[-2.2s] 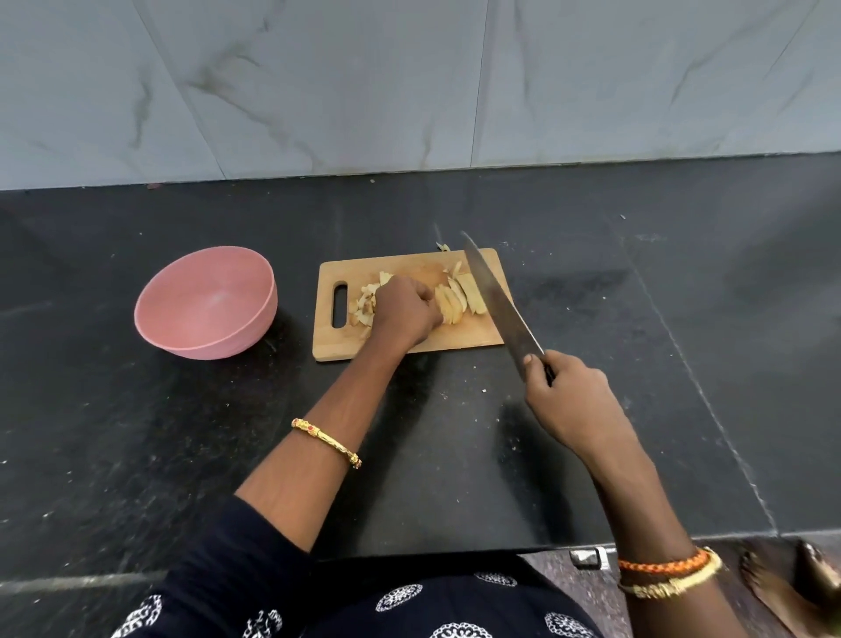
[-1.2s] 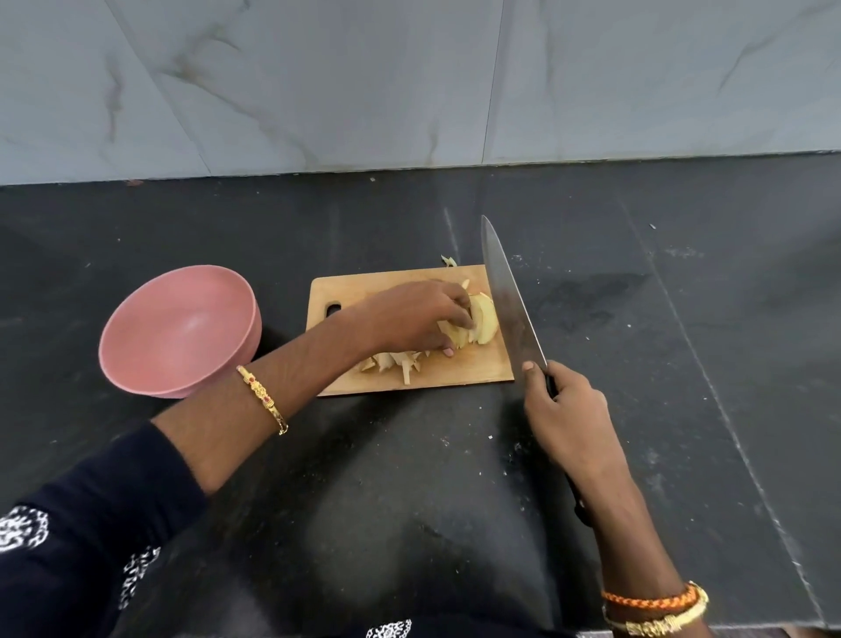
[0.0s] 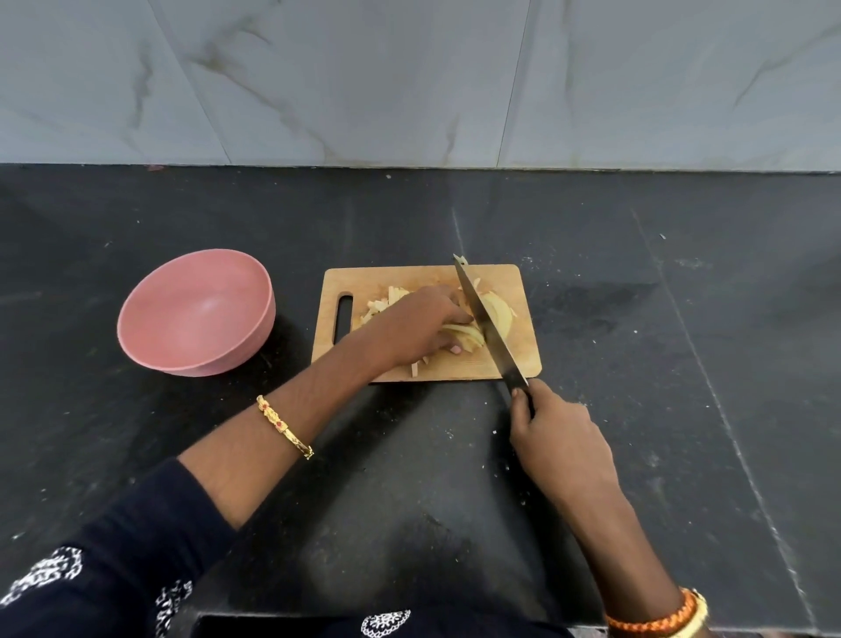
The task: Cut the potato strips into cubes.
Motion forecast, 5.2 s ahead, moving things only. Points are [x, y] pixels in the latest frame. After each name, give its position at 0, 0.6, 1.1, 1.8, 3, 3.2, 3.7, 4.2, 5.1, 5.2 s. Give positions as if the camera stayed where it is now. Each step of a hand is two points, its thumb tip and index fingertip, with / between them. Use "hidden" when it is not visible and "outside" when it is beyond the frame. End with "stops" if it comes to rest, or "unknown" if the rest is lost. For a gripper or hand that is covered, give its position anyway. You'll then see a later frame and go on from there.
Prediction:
black-handled chef's knife: [503, 358] [511, 354] [506, 364] [500, 367] [477, 337] [482, 350] [490, 348] [486, 347] [492, 372] [499, 372]
left hand: [461, 340]/[473, 314] [476, 330]/[469, 324] [467, 336]/[468, 323] [461, 329]/[467, 314] [464, 328]/[467, 333] [464, 330]/[467, 333] [460, 333]/[463, 321] [461, 332]/[462, 320] stops
right hand: [522, 383]/[520, 401] [524, 377]/[526, 412] [521, 391]/[518, 418] [507, 397]/[506, 423] [490, 392]/[488, 381] [497, 411]/[497, 409] [497, 377]/[499, 405] [494, 375]/[499, 404] [502, 400]/[504, 429] [508, 407]/[508, 437]

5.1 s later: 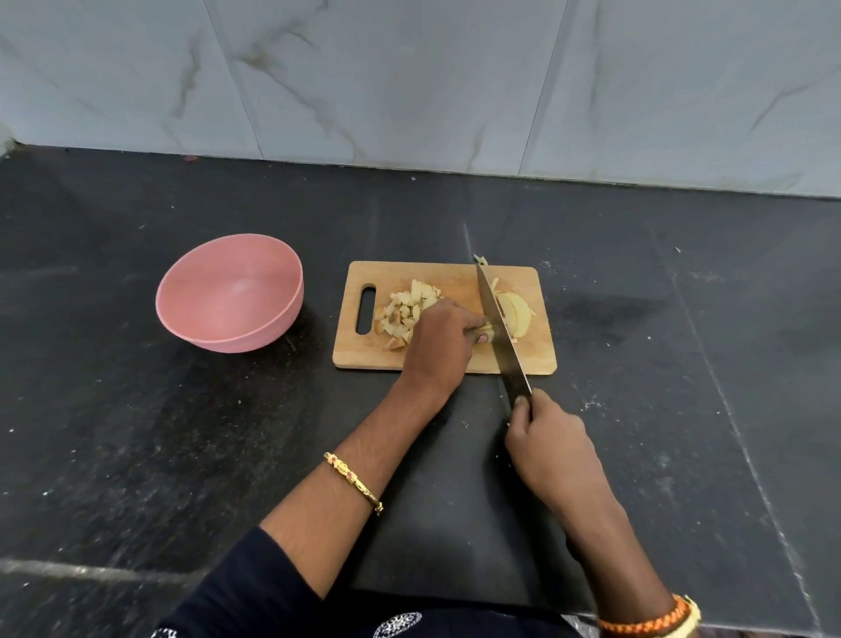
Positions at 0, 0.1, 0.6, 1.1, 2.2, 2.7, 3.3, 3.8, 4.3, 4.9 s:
black-handled chef's knife: [510, 364] [517, 365] [502, 347] [496, 337] [495, 335] [482, 324] [492, 321] [481, 326] [478, 331] [482, 316]
bunch of potato strips: [488, 329] [489, 327] [483, 329] [481, 328] [476, 329] [473, 331] [471, 330] stops
left hand: [485, 326]/[482, 309] [486, 327]/[481, 309] [480, 327]/[477, 310] [482, 327]/[479, 315] [474, 327]/[470, 314] [469, 327]/[473, 329] [464, 324]/[463, 326] [460, 325]/[464, 322] [455, 323]/[462, 327] [452, 327]/[458, 312]
right hand: [519, 392]/[519, 420] [525, 398]/[523, 428] [509, 375]/[510, 403] [505, 369]/[508, 395] [504, 361]/[506, 383] [489, 339]/[492, 360] [502, 339]/[506, 368] [492, 348]/[494, 369] [488, 352]/[490, 364] [492, 338]/[494, 366]

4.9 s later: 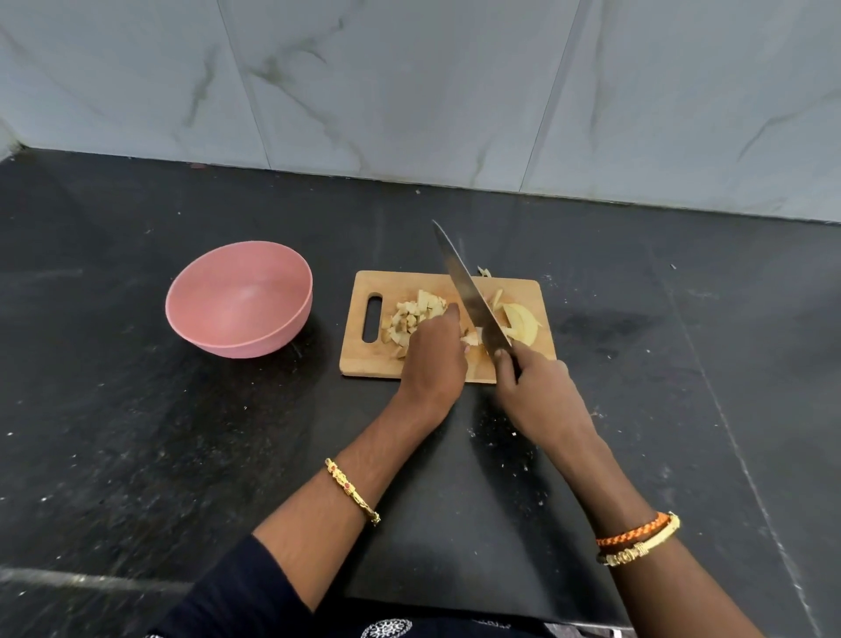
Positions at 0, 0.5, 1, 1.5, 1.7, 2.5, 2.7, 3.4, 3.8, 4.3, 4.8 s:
black-handled chef's knife: [489, 326] [477, 331] [498, 350] [519, 308] [530, 294] [568, 328] [567, 328] [571, 334] [581, 332] [567, 347] [576, 349]
bunch of potato strips: [472, 337] [468, 336] [473, 339] [498, 346] [498, 346] [500, 350] [473, 341] hidden hidden hidden hidden
left hand: [458, 337]/[464, 322] [460, 332]/[461, 307] [454, 323]/[456, 293] [502, 293]/[476, 274] [511, 294]/[508, 283] [511, 351]/[505, 352] [482, 340]/[478, 342] [497, 315]/[489, 307] [496, 282]/[490, 286] [492, 303]/[496, 299] [511, 304]/[520, 309]
right hand: [499, 348]/[500, 375] [486, 348]/[488, 370] [506, 359]/[508, 384] [523, 322]/[525, 351] [531, 310]/[534, 340] [567, 339]/[562, 365] [567, 338]/[563, 366] [571, 345]/[567, 371] [577, 342]/[573, 368] [564, 358]/[561, 384] [573, 361]/[566, 388]

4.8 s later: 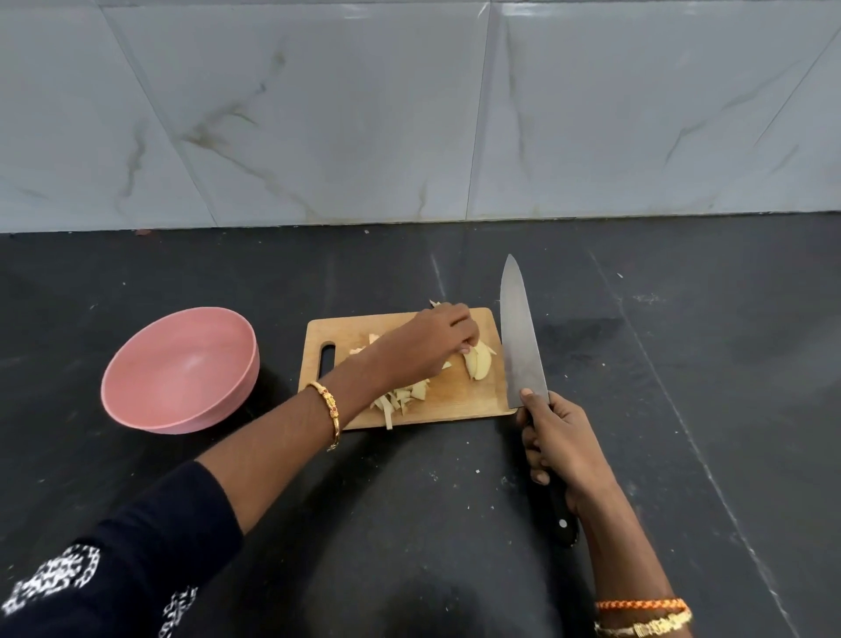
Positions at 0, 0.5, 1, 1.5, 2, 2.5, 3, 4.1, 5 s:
black-handled chef's knife: [526, 378] [528, 368] [526, 384] [512, 397] [489, 369] [515, 387] [509, 382] [471, 374] [477, 366]
bunch of potato strips: [478, 359] [480, 360] [479, 366] [482, 373] [471, 369] [474, 377] [459, 359] [466, 357] [457, 355]
left hand: [460, 339]/[469, 342] [473, 357]/[494, 349] [478, 359]/[488, 350] [477, 374]/[491, 359] [463, 371]/[475, 352] [472, 380]/[487, 363] [444, 351]/[460, 335] [447, 371]/[453, 346] [447, 351]/[451, 336]
right hand: [524, 390]/[521, 419] [527, 380]/[522, 407] [536, 399]/[529, 422] [522, 417]/[514, 441] [500, 388]/[497, 410] [519, 397]/[517, 428] [512, 400]/[512, 437] [481, 425]/[482, 412] [481, 392]/[485, 418]

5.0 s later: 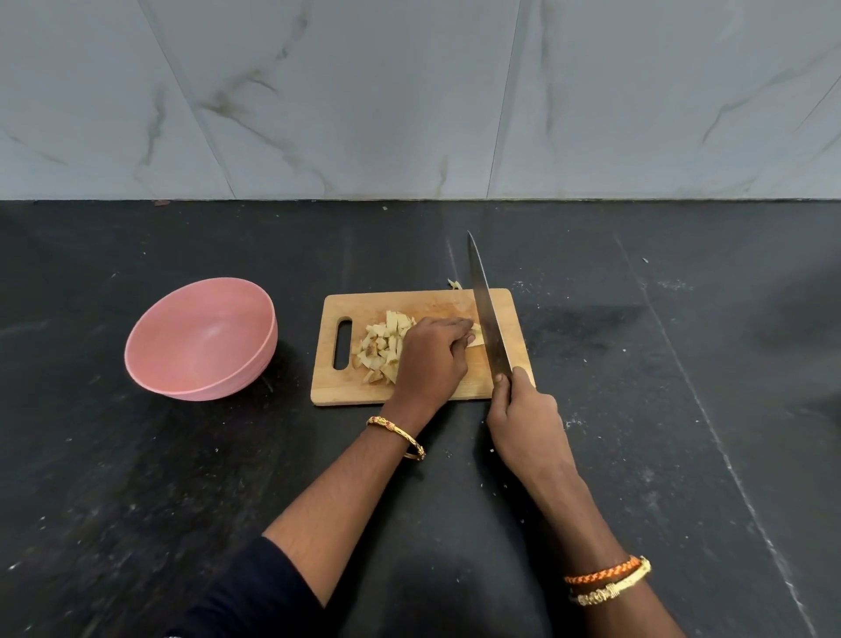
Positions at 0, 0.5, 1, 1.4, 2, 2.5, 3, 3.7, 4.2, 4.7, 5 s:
black-handled chef's knife: [495, 346] [491, 350] [490, 365] [506, 369] [489, 352] [484, 357] [504, 383] [484, 364] [477, 354] [487, 371] [512, 363]
bunch of potato strips: [474, 335] [472, 335] [471, 338] [468, 339] [466, 339] [467, 341] [466, 342] [461, 346] stops
right hand: [499, 372]/[502, 399] [496, 375]/[500, 398] [500, 402]/[503, 399] [513, 391]/[512, 420] [495, 375]/[494, 398] [494, 377]/[495, 394] [515, 405]/[514, 429] [498, 388]/[501, 410] [488, 377]/[489, 395] [498, 392]/[500, 410] [517, 388]/[518, 422]

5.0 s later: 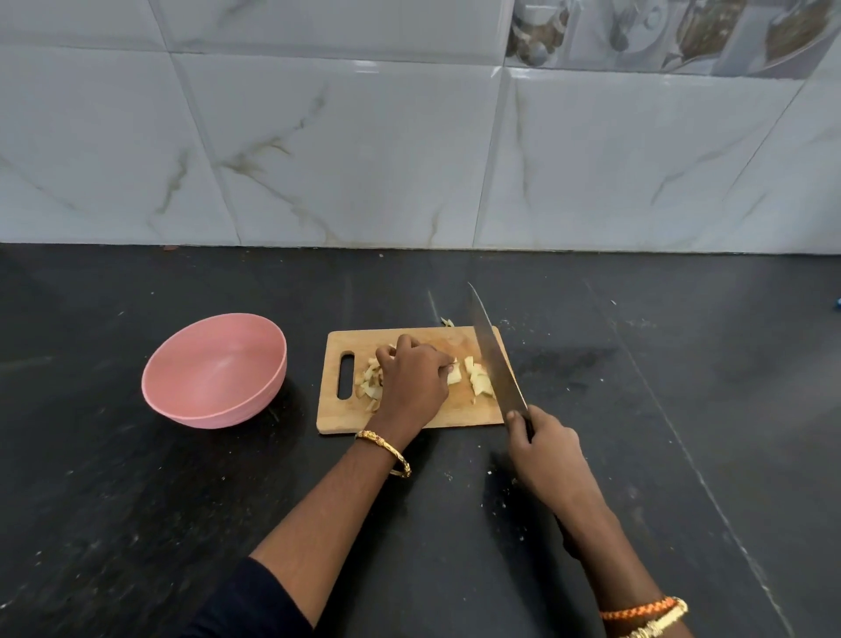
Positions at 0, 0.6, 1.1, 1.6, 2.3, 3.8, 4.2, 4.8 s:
black-handled chef's knife: [506, 387] [470, 384] [470, 384] [467, 396] [479, 398] [525, 398] [507, 401] [486, 386]
pile of potato cubes: [372, 379] [372, 379] [372, 379] [372, 379] [372, 379] [372, 379] [412, 384] [408, 379]
left hand: [450, 357]/[453, 349] [449, 371]/[445, 355] [447, 368]/[449, 359] [444, 369]/[449, 362] [440, 363]/[443, 361] [414, 358]/[427, 349] [407, 344]/[408, 337] [414, 426]/[392, 338]
right hand: [511, 410]/[514, 441] [478, 408]/[475, 426] [474, 400]/[474, 423] [472, 423]/[474, 430] [485, 417]/[486, 447] [536, 416]/[555, 442] [516, 422]/[527, 439] [492, 413]/[499, 436]

